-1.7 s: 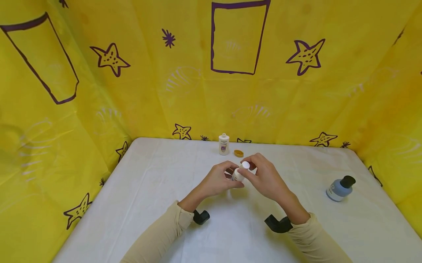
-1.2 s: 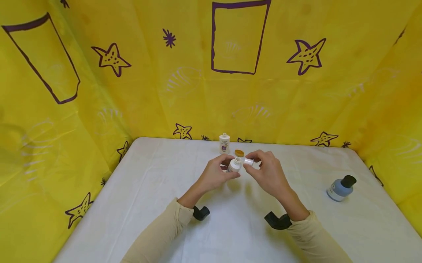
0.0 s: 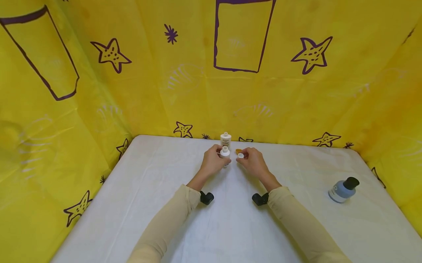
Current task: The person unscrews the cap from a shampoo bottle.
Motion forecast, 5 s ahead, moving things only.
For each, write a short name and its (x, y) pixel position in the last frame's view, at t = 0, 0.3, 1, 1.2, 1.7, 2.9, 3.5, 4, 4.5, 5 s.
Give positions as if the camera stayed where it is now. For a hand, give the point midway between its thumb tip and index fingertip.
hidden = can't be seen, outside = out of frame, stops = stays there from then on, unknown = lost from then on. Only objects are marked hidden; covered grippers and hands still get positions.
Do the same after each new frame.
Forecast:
small white bottle cap: (241, 156) (239, 157) (238, 158) (239, 159) (238, 161) stops
left hand: (225, 155) (224, 156) (223, 158) (223, 158) (221, 158) (234, 151) (268, 164) (288, 172) (317, 177) (339, 181)
right hand: (237, 158) (236, 159) (235, 162) (235, 162) (236, 163) (276, 168) (315, 165) (354, 168) (363, 173) (357, 176)

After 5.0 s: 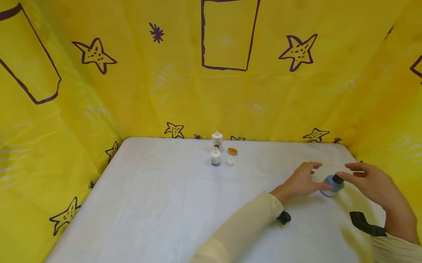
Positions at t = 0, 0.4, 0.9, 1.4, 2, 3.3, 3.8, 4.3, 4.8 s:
blue shampoo bottle: (331, 186) (332, 183) (332, 184) (323, 178) (301, 167) (256, 157) (248, 156) (242, 159) (242, 162)
black bottle cap: (338, 178) (341, 175) (340, 176) (329, 171) (305, 159) (261, 148) (254, 147) (247, 150) (249, 153)
left hand: (328, 176) (334, 181) (335, 184) (325, 179) (305, 166) (264, 157) (256, 154) (249, 157) (251, 161)
right hand: (345, 170) (338, 174) (338, 175) (327, 170) (302, 157) (259, 148) (251, 147) (244, 150) (247, 155)

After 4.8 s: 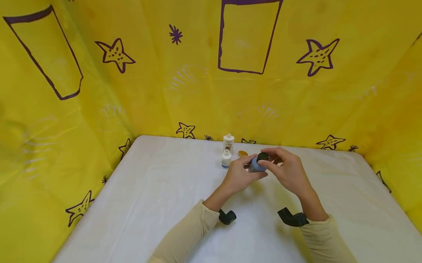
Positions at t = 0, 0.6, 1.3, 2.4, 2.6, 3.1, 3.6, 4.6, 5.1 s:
blue shampoo bottle: (258, 165) (257, 166) (257, 168) (259, 177) (259, 178) (256, 172) stops
left hand: (264, 165) (263, 167) (266, 171) (262, 178) (262, 178) (263, 173) (263, 174) (259, 171) (260, 172)
right hand: (260, 158) (259, 158) (257, 161) (256, 169) (256, 169) (257, 160) (258, 164) (257, 160) (258, 161)

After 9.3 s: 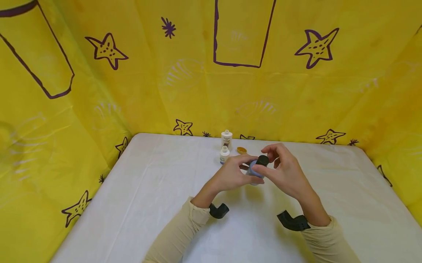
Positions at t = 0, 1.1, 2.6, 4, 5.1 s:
blue shampoo bottle: (256, 170) (253, 167) (256, 170) (254, 170) (231, 162)
left hand: (262, 172) (259, 169) (261, 172) (260, 171) (233, 165)

